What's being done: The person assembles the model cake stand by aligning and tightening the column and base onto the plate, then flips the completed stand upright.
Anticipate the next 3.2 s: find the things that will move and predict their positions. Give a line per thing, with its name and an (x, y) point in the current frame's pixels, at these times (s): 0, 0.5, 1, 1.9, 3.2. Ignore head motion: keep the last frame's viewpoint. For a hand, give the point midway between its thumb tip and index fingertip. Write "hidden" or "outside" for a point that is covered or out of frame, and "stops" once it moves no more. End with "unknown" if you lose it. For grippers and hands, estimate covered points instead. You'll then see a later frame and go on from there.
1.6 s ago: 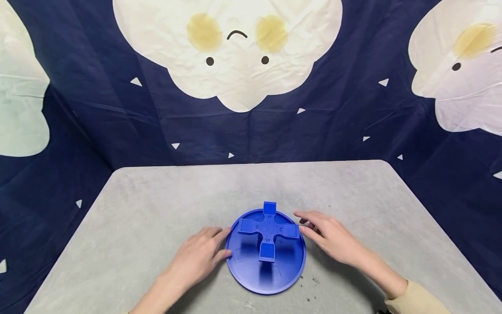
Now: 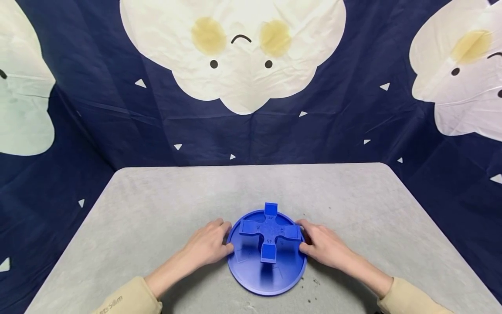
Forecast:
blue plastic cake stand: (267, 250) (268, 245) (268, 227) (270, 206) (271, 202)
left hand: (221, 246) (223, 239) (226, 217) (229, 192) (230, 194)
right hand: (292, 234) (293, 229) (294, 214) (296, 193) (299, 196)

